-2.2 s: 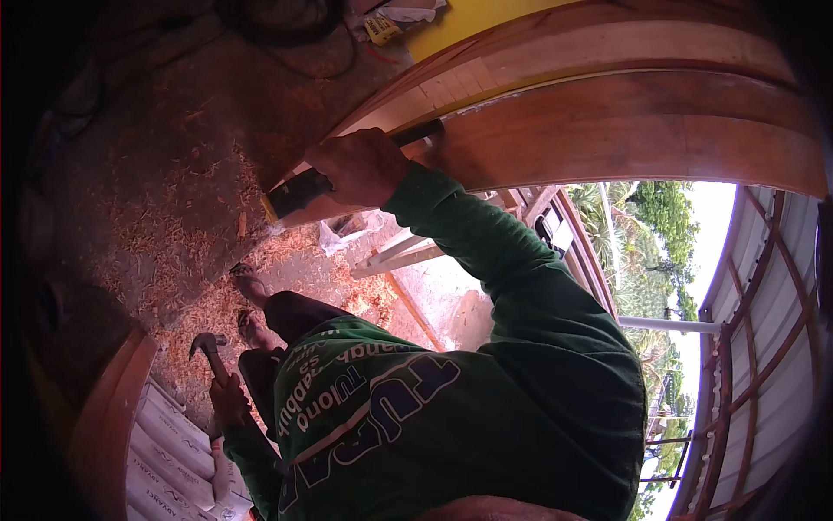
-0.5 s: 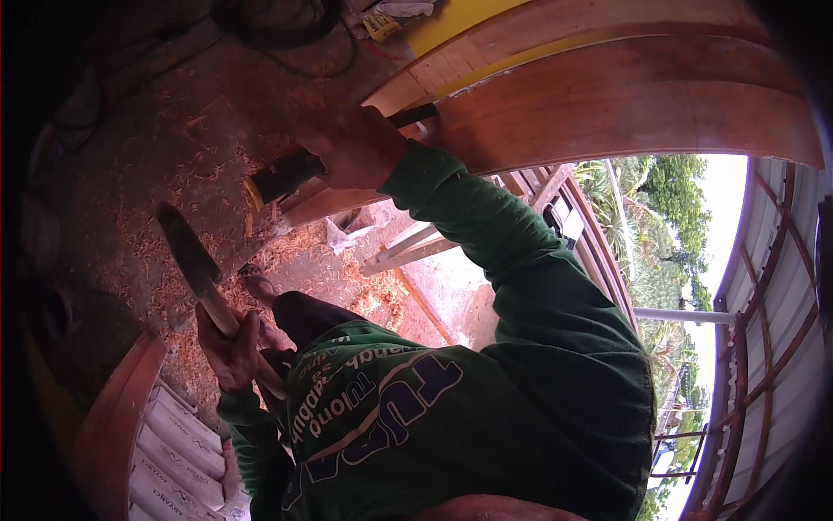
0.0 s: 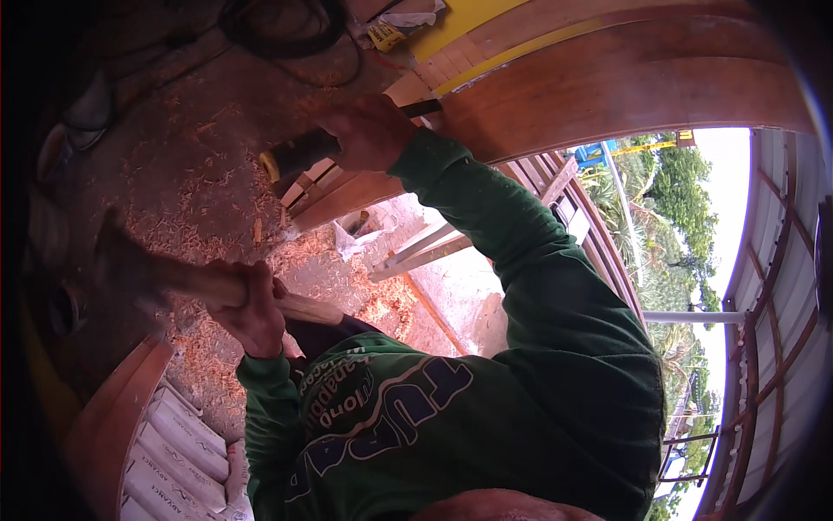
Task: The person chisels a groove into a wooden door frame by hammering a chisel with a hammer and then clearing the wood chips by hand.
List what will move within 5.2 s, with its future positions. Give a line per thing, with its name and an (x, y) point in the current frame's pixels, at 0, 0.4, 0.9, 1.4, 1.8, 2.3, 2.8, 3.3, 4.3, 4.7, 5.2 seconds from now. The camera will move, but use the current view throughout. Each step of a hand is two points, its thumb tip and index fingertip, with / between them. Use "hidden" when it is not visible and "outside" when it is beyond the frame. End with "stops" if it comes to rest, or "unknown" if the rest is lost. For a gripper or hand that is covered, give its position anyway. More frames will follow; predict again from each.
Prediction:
claw hammer with wooden handle: (202, 284) (257, 284) (228, 338) (241, 330) (258, 274) (264, 262) (251, 303) (254, 308) (258, 290) (223, 325) (249, 312)
chisel with black and yellow handle: (344, 138) (343, 134) (332, 102) (337, 140) (337, 148) (346, 143) (342, 139) (341, 135) (358, 162) (327, 117) (354, 93)
left hand: (262, 262)/(244, 268) (285, 294)/(264, 269) (259, 352)/(239, 333) (271, 345)/(256, 334) (310, 275)/(287, 267) (300, 272)/(283, 264) (287, 308)/(269, 303) (289, 316)/(271, 309) (290, 294)/(273, 285) (252, 338)/(232, 318) (272, 336)/(256, 322)
right hand: (331, 147)/(313, 124) (325, 147)/(308, 112) (311, 111)/(307, 102) (321, 146)/(310, 129) (323, 152)/(301, 131) (334, 146)/(311, 121) (332, 147)/(304, 119) (329, 141)/(314, 119) (342, 162)/(336, 141) (294, 151)/(295, 95) (327, 111)/(323, 91)

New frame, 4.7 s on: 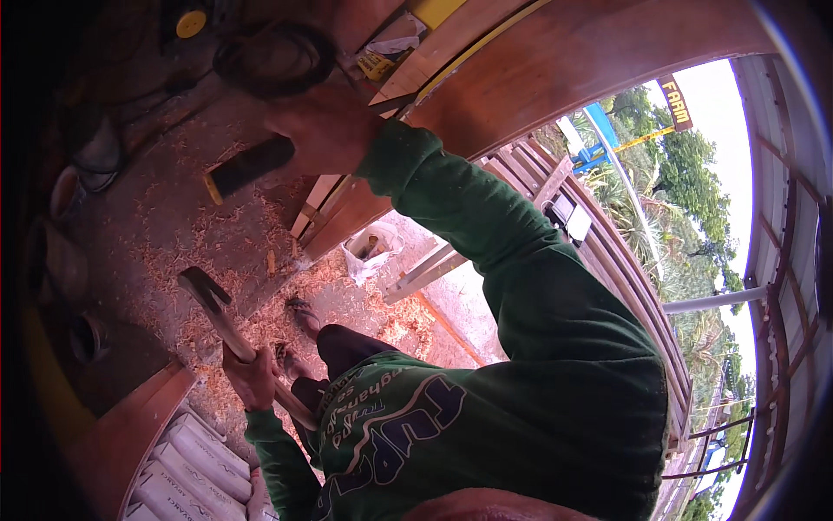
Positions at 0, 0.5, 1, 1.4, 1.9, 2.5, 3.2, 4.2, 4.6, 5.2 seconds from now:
claw hammer with wooden handle: (234, 339) (258, 327) (263, 326) (266, 326) (192, 308) (229, 274) (194, 317) (248, 299) (242, 327) (259, 269)
chisel with black and yellow handle: (306, 143) (327, 120) (330, 113) (331, 115) (329, 120) (348, 133) (345, 115) (337, 108) (354, 129) (355, 132)
left hand: (261, 351)/(243, 333) (280, 349)/(265, 337) (287, 347)/(274, 338) (290, 345)/(276, 334) (258, 262)/(235, 268) (282, 275)/(266, 273) (252, 298)/(232, 301) (280, 301)/(264, 293) (279, 326)/(262, 326) (303, 277)/(295, 285)
right hand: (281, 175)/(277, 127) (305, 138)/(301, 122) (305, 133)/(302, 112) (314, 133)/(305, 117) (316, 128)/(301, 116) (333, 142)/(322, 119) (335, 122)/(321, 94) (328, 113)/(317, 99) (338, 140)/(314, 107) (325, 156)/(323, 112)

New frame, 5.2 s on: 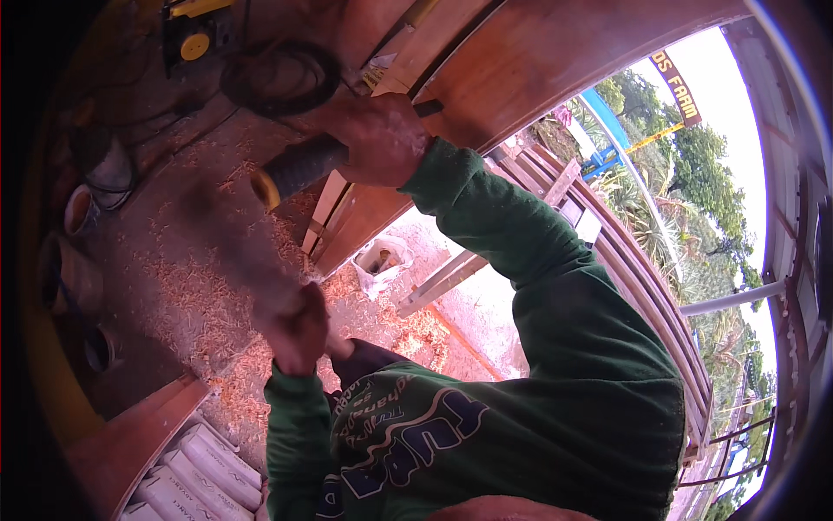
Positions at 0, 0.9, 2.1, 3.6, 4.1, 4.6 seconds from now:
claw hammer with wooden handle: (260, 276) (244, 343) (230, 377) (287, 305) (247, 326) (269, 332)
chisel with black and yellow handle: (349, 146) (338, 167) (357, 172) (357, 185) (356, 177) (349, 191)
left hand: (302, 285)/(294, 292) (276, 339)/(264, 343) (297, 350)/(298, 343) (273, 325)/(261, 317) (285, 316)/(269, 311) (291, 333)/(277, 322)
right hand: (321, 169)/(317, 127) (324, 173)/(320, 152) (350, 180)/(337, 156) (348, 194)/(340, 182) (339, 189)/(331, 176) (340, 201)/(329, 183)

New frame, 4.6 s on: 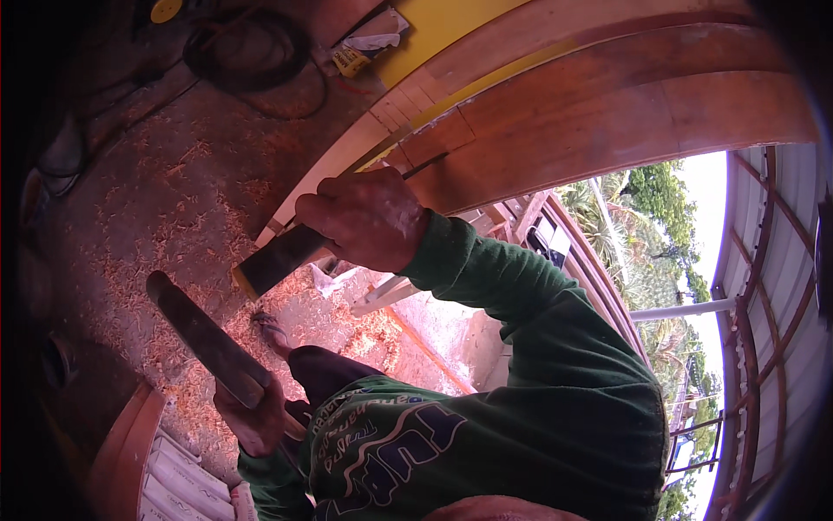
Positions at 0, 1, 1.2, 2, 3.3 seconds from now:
claw hammer with wooden handle: (241, 378) (212, 422) (266, 347) (229, 383) (238, 386)
chisel with black and yellow handle: (338, 227) (352, 229) (351, 228) (341, 241) (333, 243)
left hand: (265, 376)/(248, 366) (253, 387)/(255, 368) (275, 372)/(268, 364) (269, 374)/(255, 371) (260, 372)/(247, 375)
right hand: (325, 237)/(314, 217) (346, 230)/(331, 217) (341, 234)/(327, 219) (332, 240)/(321, 227) (329, 246)/(316, 234)

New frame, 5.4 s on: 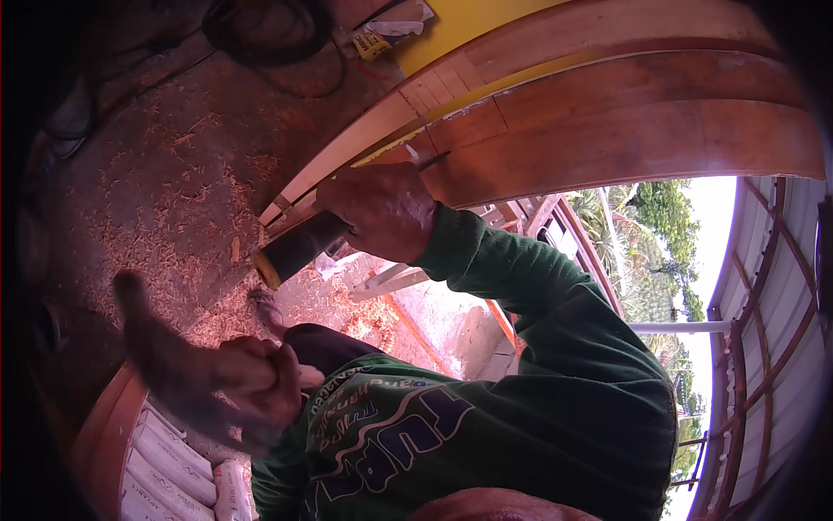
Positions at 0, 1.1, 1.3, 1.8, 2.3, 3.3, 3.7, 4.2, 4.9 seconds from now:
claw hammer with wooden handle: (219, 371) (171, 333) (143, 339) (120, 257) (108, 148) (179, 5) (225, 38) (169, 40) (180, 43)
chisel with black and yellow handle: (351, 219) (295, 172) (296, 78) (349, 26) (360, 25) (386, 23) (381, 26) (339, 29) (367, 42)
left hand: (269, 350)/(262, 351) (199, 358)/(184, 344) (172, 368)/(158, 353) (138, 300)/(128, 277) (118, 197)/(113, 167) (195, 50)/(190, 39) (222, 61)/(219, 51) (171, 79)/(167, 69) (182, 78)/(180, 64)
right hand: (340, 228)/(324, 205) (251, 196)/(267, 138) (248, 98)/(280, 53) (321, 19)/outside (338, 10)/outside (354, 14)/outside (356, 18)/(378, 3) (316, 28)/(337, 8) (343, 33)/(361, 17)

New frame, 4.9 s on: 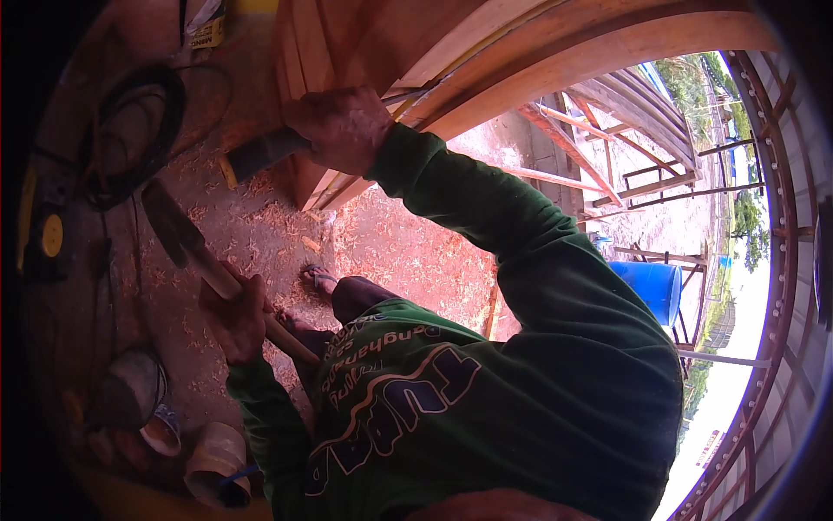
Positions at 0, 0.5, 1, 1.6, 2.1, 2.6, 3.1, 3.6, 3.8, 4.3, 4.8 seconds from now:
claw hammer with wooden handle: (219, 275) (209, 265) (225, 244) (234, 246) (231, 280) (247, 273) (246, 279) (242, 271) (235, 261) (218, 262) (264, 246)
chisel with black and yellow handle: (325, 130) (317, 126) (327, 117) (325, 124) (325, 132) (303, 163) (312, 146) (310, 142) (309, 137) (310, 129) (316, 136)
left hand: (256, 277)/(241, 276) (254, 252)/(243, 253) (261, 248)/(245, 244) (263, 261)/(249, 253) (259, 286)/(249, 287) (274, 283)/(262, 279) (272, 292)/(262, 286) (268, 281)/(256, 275) (263, 270)/(252, 270) (265, 256)/(248, 258) (285, 253)/(270, 247)
right hand: (299, 140)/(299, 124) (295, 131)/(296, 118) (302, 126)/(302, 114) (302, 132)/(307, 121) (307, 144)/(303, 131) (285, 178)/(290, 163) (293, 154)/(298, 145) (293, 146)/(298, 140) (292, 143)/(295, 133) (294, 136)/(297, 126) (298, 141)/(300, 137)

